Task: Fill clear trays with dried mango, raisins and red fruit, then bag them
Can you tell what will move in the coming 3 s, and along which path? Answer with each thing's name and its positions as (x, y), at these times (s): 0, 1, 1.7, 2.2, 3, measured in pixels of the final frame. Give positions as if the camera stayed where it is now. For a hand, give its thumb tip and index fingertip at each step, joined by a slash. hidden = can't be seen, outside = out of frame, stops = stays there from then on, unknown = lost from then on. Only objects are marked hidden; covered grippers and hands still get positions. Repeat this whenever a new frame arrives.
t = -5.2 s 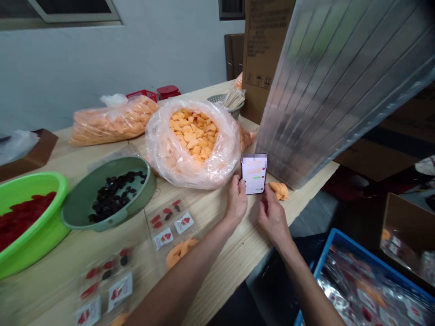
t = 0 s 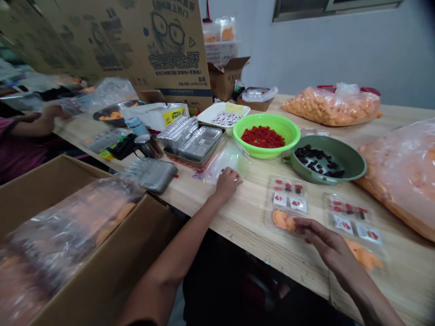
clear plastic packaging bag: (228, 165) (236, 174) (240, 175) (243, 178) (248, 185)
left hand: (240, 182)/(238, 177) (229, 192)/(231, 193) (243, 197)/(242, 202) (244, 203)/(247, 203) (242, 215)/(250, 220)
right hand: (304, 230)/(295, 222) (262, 187)/(255, 185) (249, 201)/(246, 196) (253, 206)/(251, 207) (281, 201)/(276, 197)

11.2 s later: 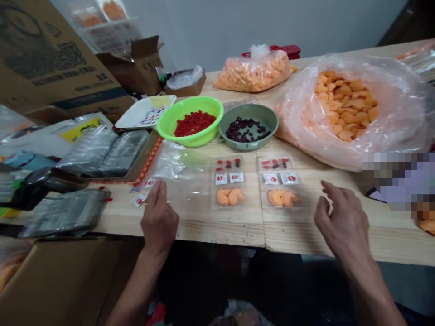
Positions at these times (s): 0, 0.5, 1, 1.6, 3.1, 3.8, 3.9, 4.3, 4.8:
clear tray of dried fruit: (229, 183) (224, 184) (228, 179) (233, 227) (227, 241) (225, 228) (222, 223) (222, 208) (216, 190)
clear plastic packaging bag: (178, 177) (177, 173) (174, 170) (171, 172) (176, 176) (181, 181) (188, 185) (215, 192) (212, 185)
left hand: (168, 203)/(169, 179) (203, 204)/(208, 183) (182, 197)/(188, 176) (184, 202)/(193, 178) (182, 206)/(195, 186) (190, 216)/(209, 197) (191, 221)/(211, 203) (230, 252)/(223, 212) (215, 223)/(205, 206)
right hand: (320, 201)/(318, 182) (233, 174)/(237, 174) (232, 175)/(231, 171) (231, 209)/(228, 203) (222, 218)/(217, 215) (225, 207)/(222, 189) (225, 202)/(226, 183) (236, 195)/(237, 192) (223, 223)/(212, 224)

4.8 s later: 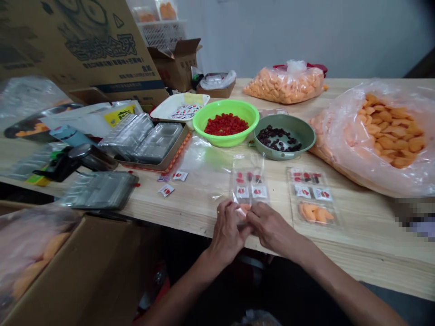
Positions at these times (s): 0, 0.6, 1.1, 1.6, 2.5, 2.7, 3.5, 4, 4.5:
clear tray of dried fruit: (249, 191) (260, 204) (267, 194) (298, 200) (322, 196) stops
clear tray of dried fruit: (312, 197) (312, 197) (317, 190) (365, 230) (264, 210) (263, 214) (257, 235) (251, 254) (257, 239)
clear plastic packaging bag: (249, 186) (260, 213) (268, 202) (298, 208) (324, 201) stops
clear plastic packaging bag: (206, 168) (206, 168) (206, 168) (206, 168) (209, 167) (209, 167) (236, 178) (235, 175) (232, 173)
left hand: (247, 224)/(241, 205) (251, 235)/(268, 228) (260, 222)/(275, 219) (308, 238)/(311, 201) (230, 187)/(226, 178) (221, 184)/(221, 186) (238, 205)/(237, 205) (235, 198)/(237, 194) (229, 193)/(232, 192)
right hand: (256, 225)/(245, 224) (301, 223)/(293, 217) (320, 190)/(326, 192) (374, 225)/(374, 215) (270, 200)/(269, 190) unknown

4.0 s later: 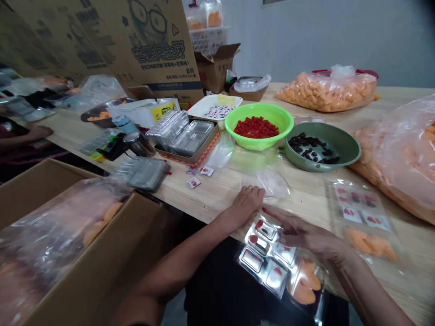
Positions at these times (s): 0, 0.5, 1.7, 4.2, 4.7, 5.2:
clear tray of dried fruit: (281, 260) (283, 248) (294, 249) hidden hidden (338, 183)
clear plastic packaging bag: (262, 177) (259, 175) (265, 175) hidden hidden (301, 176)
left hand: (260, 201)/(262, 197) (254, 194)/(257, 194) (249, 202)/(274, 195) unknown
right hand: (281, 244)/(262, 208) (283, 229)/(276, 199) (298, 226)/(284, 209) unknown

